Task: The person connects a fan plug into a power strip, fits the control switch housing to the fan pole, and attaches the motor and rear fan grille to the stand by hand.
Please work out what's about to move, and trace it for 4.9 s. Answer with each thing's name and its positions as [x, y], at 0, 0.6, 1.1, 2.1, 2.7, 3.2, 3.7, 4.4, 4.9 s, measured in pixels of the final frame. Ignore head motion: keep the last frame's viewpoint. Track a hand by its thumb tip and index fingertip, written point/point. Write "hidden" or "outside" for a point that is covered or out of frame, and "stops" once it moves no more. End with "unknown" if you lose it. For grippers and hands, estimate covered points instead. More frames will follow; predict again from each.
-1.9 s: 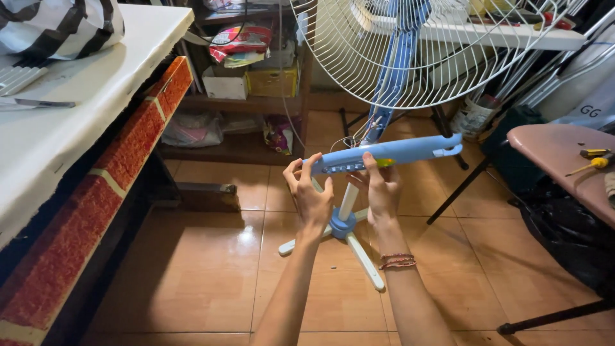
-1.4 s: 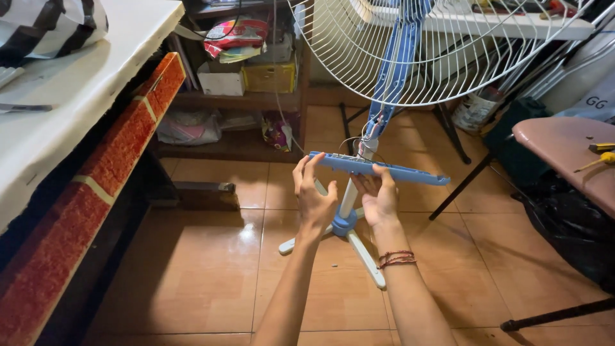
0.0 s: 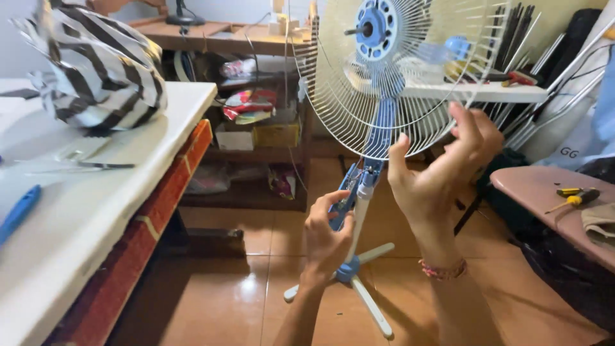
blue control switch housing: [344, 197] [348, 217] [360, 221] stops
pedestal fan with wire grille: [384, 120] [380, 121] [375, 105] [391, 116] [392, 122] stops
left hand: [349, 214]/[349, 193] [349, 209]/[351, 194] [374, 138]/[361, 84] [329, 96]/[322, 51] [355, 124]/[334, 72] [349, 127]/[334, 81] [345, 134]/[331, 88] [350, 134]/[333, 87] [353, 138]/[334, 95]
right hand: [410, 135]/[454, 107] [428, 115]/[422, 85] [383, 109]/[385, 50] [427, 106]/[458, 30] [433, 92]/[464, 42] [437, 61]/[459, 33] [429, 53]/[450, 48] [429, 48]/[449, 41] [428, 47]/[447, 65]

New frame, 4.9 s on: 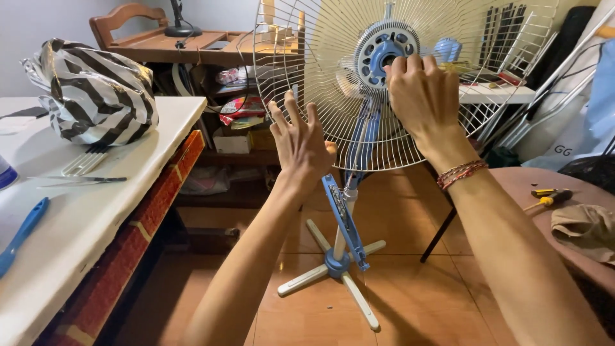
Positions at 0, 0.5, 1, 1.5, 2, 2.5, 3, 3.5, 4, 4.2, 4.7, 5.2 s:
pedestal fan with wire grille: [366, 128] [368, 126] [368, 126] [368, 126] [370, 126] [368, 122] [374, 120] [376, 119] [375, 118] [375, 119] [372, 119] [369, 116]
left hand: [329, 146]/[309, 108] [330, 144]/[309, 105] [329, 144]/[309, 107] [330, 145]/[310, 107] [329, 146]/[311, 110] [357, 136]/[346, 86] [371, 114]/[366, 57] [372, 123]/[374, 60] [372, 128]/[371, 66] [373, 128]/[371, 66] [369, 127]/[368, 68] [358, 116]/[367, 61]
right hand: [390, 64]/[408, 80] [389, 57]/[404, 84] [388, 66]/[407, 79] [389, 57]/[407, 84] [392, 62]/[404, 84] [383, 127]/[391, 73] [375, 113]/[379, 64] [376, 119]/[383, 68] [377, 125]/[383, 67] [375, 127]/[383, 68] [371, 127]/[381, 68] [368, 127]/[378, 68]

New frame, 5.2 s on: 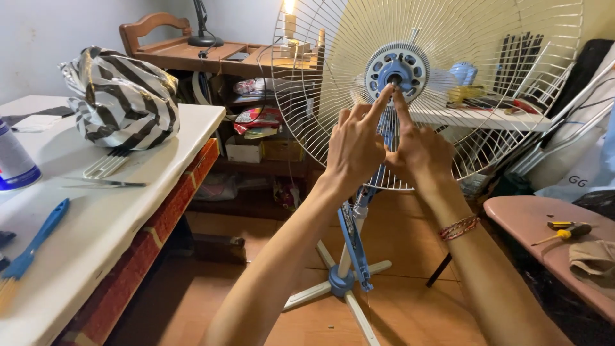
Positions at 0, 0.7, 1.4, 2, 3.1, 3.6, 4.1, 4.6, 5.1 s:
pedestal fan with wire grille: [386, 140] [383, 120] [397, 120] [399, 128] [441, 117] [491, 108] [481, 103] [421, 116] [388, 133]
left hand: [374, 138]/[387, 86] [379, 96]/[372, 94] [379, 86]/[376, 84] [353, 88]/[354, 92] [346, 83]/[350, 80] [436, 59]/outside [454, 33]/outside [372, 51]/outside [360, 128]/[393, 106]
right hand: [384, 151]/[398, 93] [373, 147]/[391, 112] [396, 142]/[422, 90] [352, 163]/[376, 115] [411, 100]/[469, 52] [405, 126]/[443, 81] [378, 110]/[443, 58] [358, 145]/[367, 113] [358, 147]/[362, 116]

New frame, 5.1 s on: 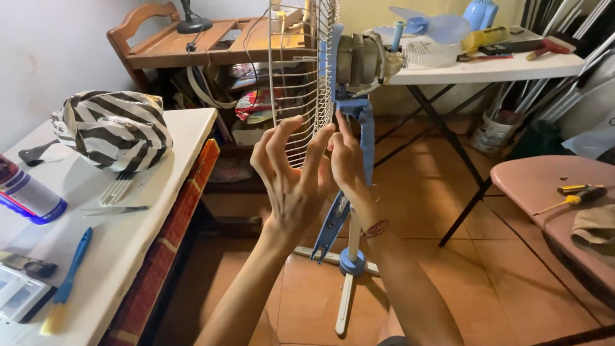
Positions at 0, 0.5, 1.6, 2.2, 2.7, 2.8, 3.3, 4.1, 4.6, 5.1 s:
left hand: [311, 146]/[334, 127] [303, 149]/[325, 137] [304, 149]/[322, 147] [306, 149]/[321, 152] [303, 147]/[319, 153] [307, 147]/[318, 153] [300, 150]/[318, 157] [286, 149]/[301, 147] [286, 151]/[304, 151] [287, 148]/[307, 150]
right hand: [331, 144]/[336, 109] [335, 141]/[340, 110] [334, 136]/[341, 111] [333, 139]/[341, 111] [342, 138]/[342, 110] [346, 138]/[345, 110] [342, 142]/[341, 114] [368, 131]/[385, 101] [369, 135]/[393, 93] [365, 136]/[389, 92]

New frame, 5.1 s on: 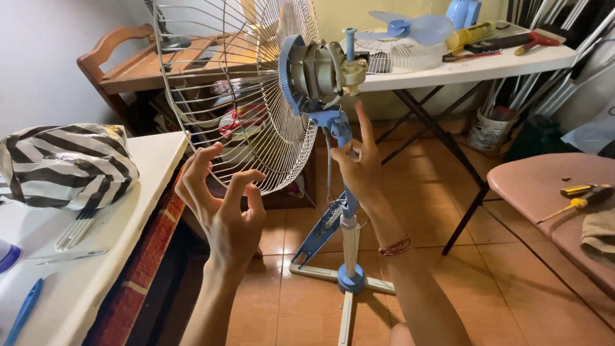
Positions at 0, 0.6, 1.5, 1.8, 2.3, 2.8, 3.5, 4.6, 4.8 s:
left hand: [238, 178]/[259, 179] [240, 179]/[261, 179] [243, 179]/[264, 181] [244, 181]/[264, 184] [245, 182]/[263, 184] [248, 183]/[264, 185] [247, 186]/[264, 189] [270, 192]/[283, 199] [334, 183]/[345, 176]
right hand: [335, 153]/[357, 102] [333, 154]/[354, 102] [335, 175]/[341, 137] [335, 175]/[342, 137] [326, 185]/[342, 140] [321, 192]/[339, 143] [325, 188]/[351, 145] [337, 117]/[341, 70] [350, 132]/[364, 117]

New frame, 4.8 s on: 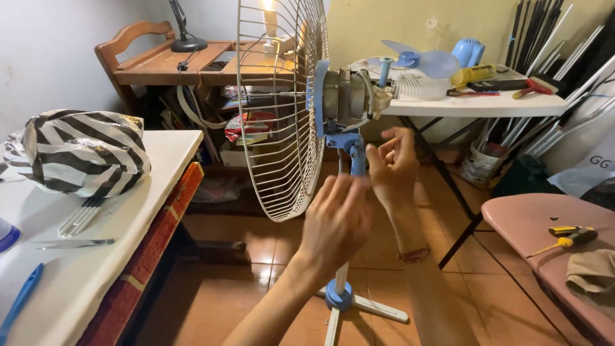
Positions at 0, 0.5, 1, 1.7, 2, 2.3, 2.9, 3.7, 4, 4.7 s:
pedestal fan with wire grille: [354, 153] [350, 153] [342, 154] [328, 155] [328, 155] [332, 155] [329, 155] [323, 158] stops
left hand: [357, 196]/[369, 191] [370, 178]/[364, 149] [355, 182]/[350, 153] [340, 175]/[327, 169] stops
right hand: [368, 150]/[383, 138] [352, 171]/[350, 146] [351, 155]/[350, 147] [327, 175]/[341, 161] [337, 188]/[350, 159] [352, 148]/[370, 101] [342, 155]/[351, 99] [344, 160]/[348, 104] [336, 161]/[341, 107] [336, 162]/[344, 106]

